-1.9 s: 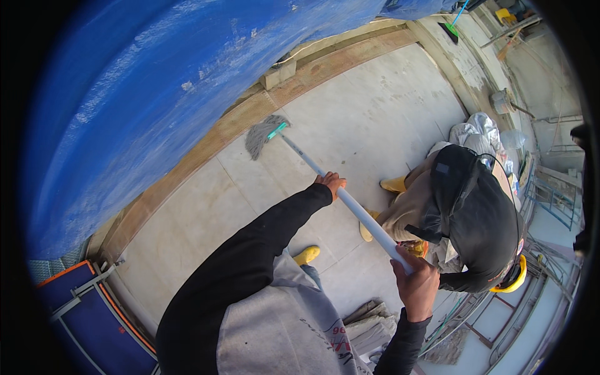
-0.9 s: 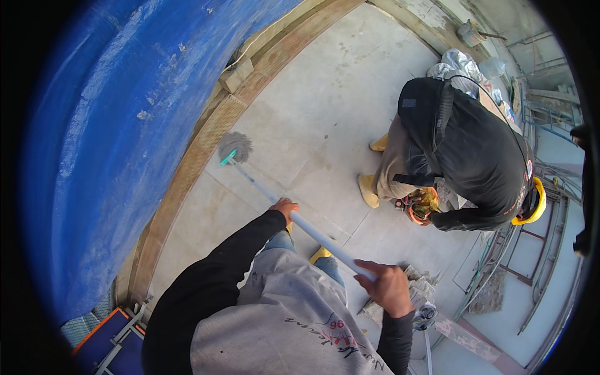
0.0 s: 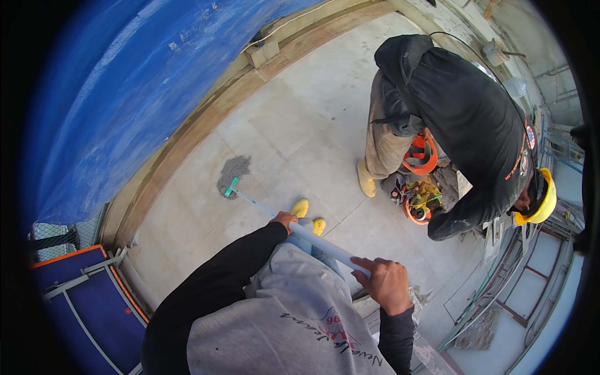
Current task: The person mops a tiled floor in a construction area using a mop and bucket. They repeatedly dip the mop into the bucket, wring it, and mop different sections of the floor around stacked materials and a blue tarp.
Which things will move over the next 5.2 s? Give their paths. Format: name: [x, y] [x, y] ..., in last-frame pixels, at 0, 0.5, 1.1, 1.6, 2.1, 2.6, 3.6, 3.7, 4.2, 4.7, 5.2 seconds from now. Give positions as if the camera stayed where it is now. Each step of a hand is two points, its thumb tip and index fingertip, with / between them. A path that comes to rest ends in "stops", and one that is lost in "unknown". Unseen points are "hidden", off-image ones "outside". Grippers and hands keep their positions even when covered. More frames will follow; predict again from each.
string mop with white handle: [270, 212] [374, 216] [271, 246] [389, 226] [267, 273] [343, 251] [365, 247] [385, 239] [380, 284] [346, 294] [340, 298]
left hand: [296, 229]/[297, 226] [388, 246]/[393, 241] [301, 260]/[303, 256] [415, 237]/[416, 229] [295, 261]/[293, 259] [383, 245]/[384, 236] [387, 244]/[391, 240] [403, 241]/[407, 238] [395, 292]/[399, 285] [366, 289]/[372, 287] [374, 282]/[375, 277]
right hand: [363, 276]/[362, 262] [431, 330]/[442, 316] [358, 324]/[358, 310] [484, 301]/[488, 287] [352, 292]/[346, 284] [453, 309]/[452, 298] [453, 326]/[455, 318] [460, 325]/[464, 316] [455, 353]/[460, 346] [422, 367]/[425, 361] [433, 360]/[434, 355]

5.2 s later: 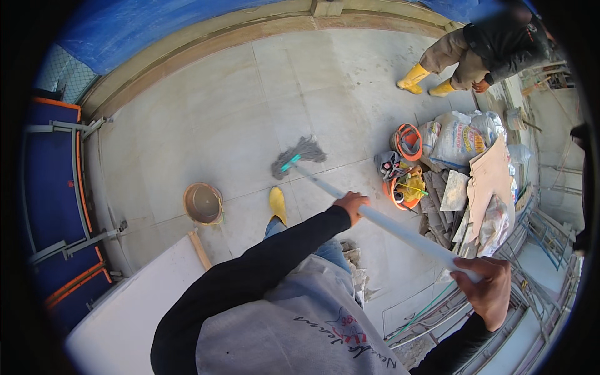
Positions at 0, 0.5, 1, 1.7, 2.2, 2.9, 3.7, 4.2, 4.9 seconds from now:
string mop with white handle: [336, 193] [377, 248] [432, 260] [439, 276] [436, 294] [405, 282] [293, 268] [277, 253] [219, 255]
left hand: [360, 214]/[364, 207] [345, 229]/[350, 228] [401, 241]/[405, 236] [397, 282]/[400, 281] [385, 289]/[388, 282] [341, 262]/[347, 255] [242, 217]/[241, 233] [242, 205]/[253, 206] [195, 203]/[200, 208]
right hand: [456, 276]/[461, 263] [442, 293]/[440, 286] [489, 299]/[488, 301] [459, 353]/[444, 358] [442, 373]/[430, 374] [432, 362]/[421, 348] [138, 322]/[155, 291] [127, 256]/[128, 228] [67, 260]/[72, 237]

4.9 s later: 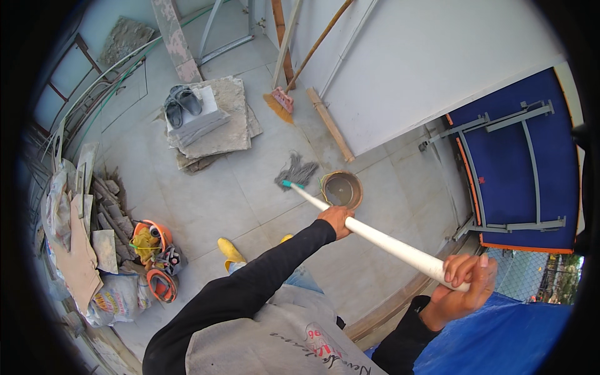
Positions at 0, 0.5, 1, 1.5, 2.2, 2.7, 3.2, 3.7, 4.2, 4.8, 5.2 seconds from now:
string mop with white handle: [323, 206] [220, 199] [211, 246] [211, 257] [212, 312] [214, 327] [192, 315] [207, 303] [304, 288] [370, 238] [377, 291]
brown water bucket with yellow handle: [342, 190] [342, 190] [343, 188] [335, 188] [283, 190] [220, 203] [205, 211] stops
left hand: [351, 227]/[346, 221] [239, 209]/[235, 217] [197, 248]/[199, 255] [201, 268]/[205, 275] [205, 295]/[210, 295] [205, 310]/[211, 311] [188, 297]/[194, 299] [247, 266]/[240, 260] [343, 266]/[334, 266] [366, 247]/[372, 237] [388, 294]/[380, 290]
right hand: [482, 258]/[468, 279] [374, 196]/[362, 184] [322, 194]/[322, 188] [317, 182]/[317, 173] [266, 191]/[269, 189] [217, 196]/[220, 197] [193, 212]/[198, 204] outside/[173, 357] outside [408, 317]/[405, 324] [458, 369]/[450, 369]

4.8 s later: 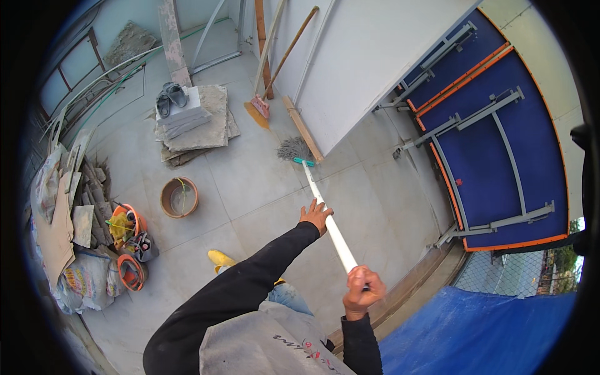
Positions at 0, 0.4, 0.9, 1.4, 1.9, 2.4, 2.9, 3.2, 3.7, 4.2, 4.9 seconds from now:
string mop with white handle: [319, 198] [323, 245] [339, 230] [350, 210] [233, 285] [220, 310] [184, 362] [189, 364] outside outside outside
left hand: [324, 225]/[330, 214] [349, 271]/[340, 267] [360, 257]/[350, 253] [365, 237]/[364, 231] [275, 279]/[269, 276] [265, 278]/[258, 277] [210, 333]/[209, 332] [221, 327]/[217, 324] [186, 355]/[180, 353] [208, 346]/[201, 344] [196, 367]/[200, 369]
right hand: [361, 271]/[359, 282] [444, 335]/[432, 340] [435, 301]/[426, 317] [421, 267]/[413, 284] [362, 222]/[366, 238] [320, 313]/[336, 291] [223, 372]/[235, 360] outside outside outside outside

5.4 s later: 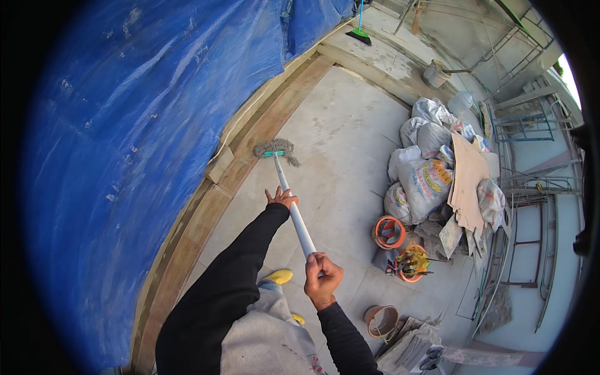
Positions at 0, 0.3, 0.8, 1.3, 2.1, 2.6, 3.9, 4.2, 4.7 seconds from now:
string mop with white handle: [285, 187] [269, 214] [355, 244] [365, 215] [392, 196] [402, 261] [418, 275] [438, 346] [512, 350]
left hand: [299, 214]/[294, 208] [296, 236]/[289, 233] [360, 281]/[356, 275] [352, 243]/[350, 239] [369, 238]/[373, 236] [366, 304]/[368, 304] [372, 300]/[372, 297] [434, 350]/[438, 348] unknown
right hand: [313, 258]/[317, 274] [339, 272]/[348, 294] [410, 344]/[411, 361] [369, 296]/[370, 311] [453, 274]/[446, 291] [480, 336]/[462, 357] [460, 350]/[436, 366] unknown

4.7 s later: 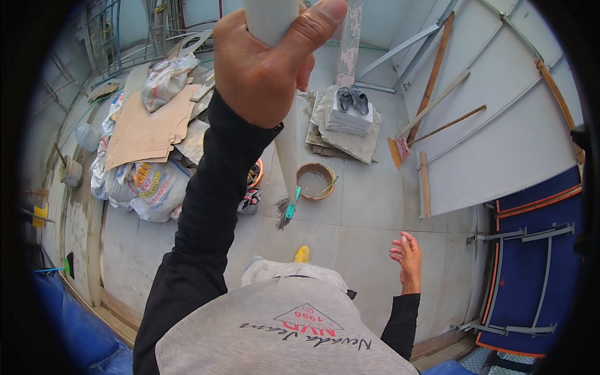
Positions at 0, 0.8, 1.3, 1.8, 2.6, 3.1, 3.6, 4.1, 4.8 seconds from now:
string mop with white handle: [283, 145] [273, 118] [235, 171] [305, 205] [318, 201] [326, 213] [319, 202] [325, 201] [335, 222]
left hand: [340, 3]/[316, 44] [282, 115]/[281, 120] [245, 154]/[247, 160] [297, 217]/[298, 227] [308, 178]/[320, 175] [317, 180]/[326, 181] [315, 184]/[323, 183] [320, 176]/[328, 178] [335, 190]/[330, 197]
right hand: [404, 238]/[401, 233] [338, 197]/[336, 196] [311, 175]/[310, 187] [306, 196]/[306, 201] [332, 201]/[326, 209] [313, 183]/[312, 187] [319, 170]/[318, 172] [313, 177]/[314, 175] [311, 185]/[314, 186]

